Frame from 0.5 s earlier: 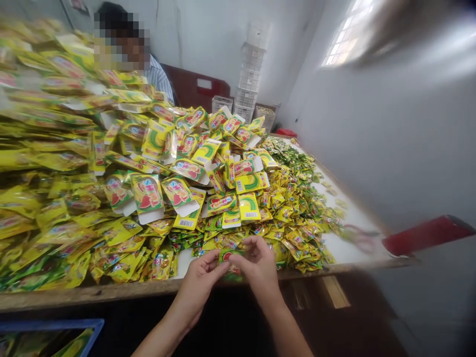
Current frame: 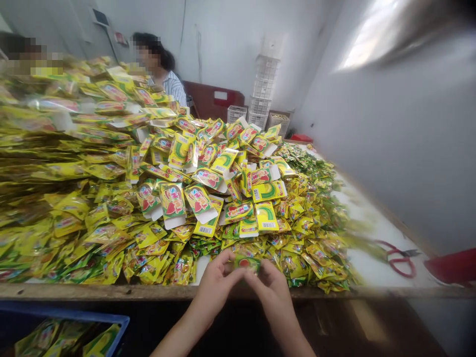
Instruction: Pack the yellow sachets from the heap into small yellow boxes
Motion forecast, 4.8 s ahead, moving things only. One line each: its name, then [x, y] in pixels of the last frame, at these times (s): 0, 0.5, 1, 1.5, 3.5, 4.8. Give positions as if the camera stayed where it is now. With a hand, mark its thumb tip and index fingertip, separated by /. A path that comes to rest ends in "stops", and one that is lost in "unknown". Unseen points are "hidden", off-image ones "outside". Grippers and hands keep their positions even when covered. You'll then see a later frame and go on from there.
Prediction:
small yellow watermelon-print box: [199, 202] [195, 197] [232, 248] [226, 328] outside [218, 338]
bunch of yellow-green sachets: [246, 264] [248, 275] [256, 238] [231, 283] hidden hidden
left hand: [248, 268]/[242, 267] [190, 211]/[216, 201] [228, 255]/[230, 235] [234, 308]/[232, 286] [210, 332]/[226, 320] unknown
right hand: [248, 272]/[247, 268] [253, 275]/[251, 276] [258, 242]/[255, 232] [235, 279]/[233, 271] [227, 328]/[232, 318] outside/[221, 337]

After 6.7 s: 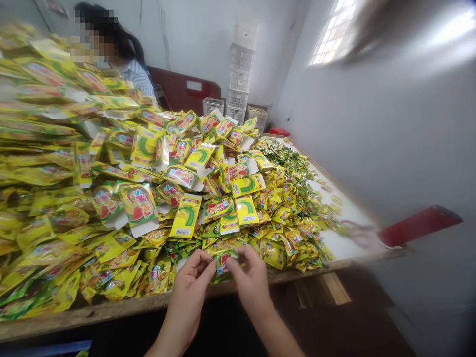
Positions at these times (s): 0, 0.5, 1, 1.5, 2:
small yellow watermelon-print box: [186, 216] [186, 216] [192, 211] [192, 276] [198, 334]
bunch of yellow-green sachets: [225, 263] [220, 268] [217, 287] [223, 250] [208, 295]
left hand: [220, 259]/[216, 265] [216, 272]/[215, 272] [200, 220]/[190, 197] [197, 264]/[201, 253] [204, 310]/[209, 298]
right hand: [231, 259]/[235, 260] [223, 267]/[222, 272] [226, 293]/[212, 299] [220, 248]/[220, 244] [210, 299]/[198, 302]

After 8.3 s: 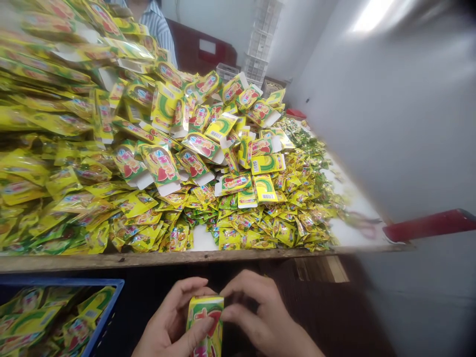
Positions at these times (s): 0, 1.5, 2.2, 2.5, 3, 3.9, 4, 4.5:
small yellow watermelon-print box: [205, 325] [218, 325] hidden hidden hidden hidden hidden hidden
small yellow watermelon-print box: [161, 167] [161, 167] [161, 167] [161, 167] [161, 167] [161, 167] [153, 172] [202, 220]
bunch of yellow-green sachets: hidden hidden hidden [226, 225] [211, 224] [212, 239] [214, 231] [231, 200]
left hand: [211, 314]/[210, 287] [214, 314]/[219, 293] unknown
right hand: [220, 317]/[219, 302] [225, 317]/[225, 303] [226, 211]/[216, 201] [231, 212]/[227, 209] [218, 221]/[225, 215] [215, 243]/[216, 245] [217, 236]/[220, 240] [230, 204]/[230, 205]

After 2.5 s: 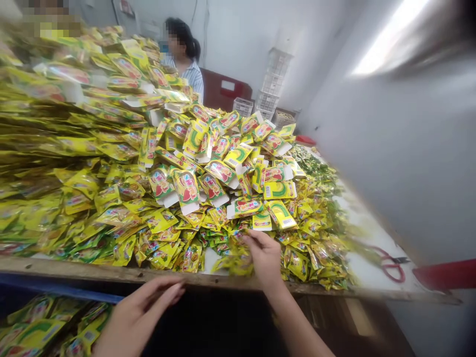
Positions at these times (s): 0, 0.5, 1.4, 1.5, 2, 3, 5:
small yellow watermelon-print box: [187, 189] [187, 189] [187, 189] [184, 194] [219, 241] [219, 329] hidden
bunch of yellow-green sachets: [241, 248] [227, 245] [226, 262] [228, 253] [249, 224] hidden hidden
left hand: [192, 275]/[191, 266] [219, 242]/[220, 241] [176, 197]/[210, 189] [180, 191]/[206, 189] [216, 250]/[217, 229] [234, 321]/[231, 296] [172, 281]/[174, 275]
right hand: [246, 235]/[243, 232] [234, 243]/[240, 238] [228, 266]/[229, 269] [231, 258]/[234, 263] [248, 228]/[247, 228] unknown

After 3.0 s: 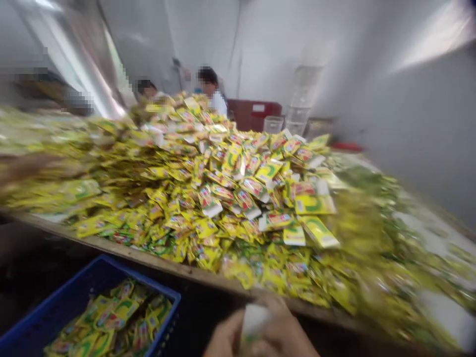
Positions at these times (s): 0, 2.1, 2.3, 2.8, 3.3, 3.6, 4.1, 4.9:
small yellow watermelon-print box: [278, 218] [278, 218] [278, 218] [278, 218] [278, 218] [286, 219] [280, 249] [260, 334]
bunch of yellow-green sachets: hidden [272, 262] [271, 260] [252, 261] [300, 269] [319, 281] [304, 266] [266, 313]
left hand: [267, 326]/[265, 304] [215, 278]/[217, 274] [254, 268]/[249, 268] [248, 254]/[248, 245] [272, 241]/[284, 231] [287, 226]/[293, 220] unknown

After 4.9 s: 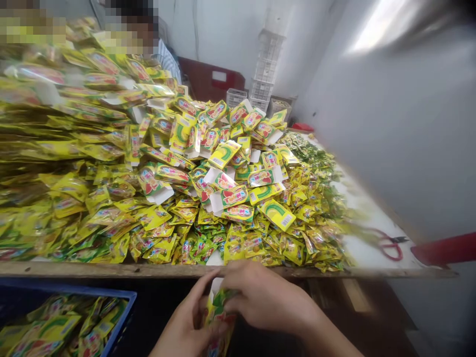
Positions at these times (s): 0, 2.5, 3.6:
bunch of yellow-green sachets: hidden [213, 243] [219, 254]
left hand: [228, 316]/[223, 269] [170, 263]/[173, 257] [210, 263]/[220, 244]
right hand: [233, 301]/[222, 302] [210, 249]/[221, 244] [221, 262]/[219, 236]

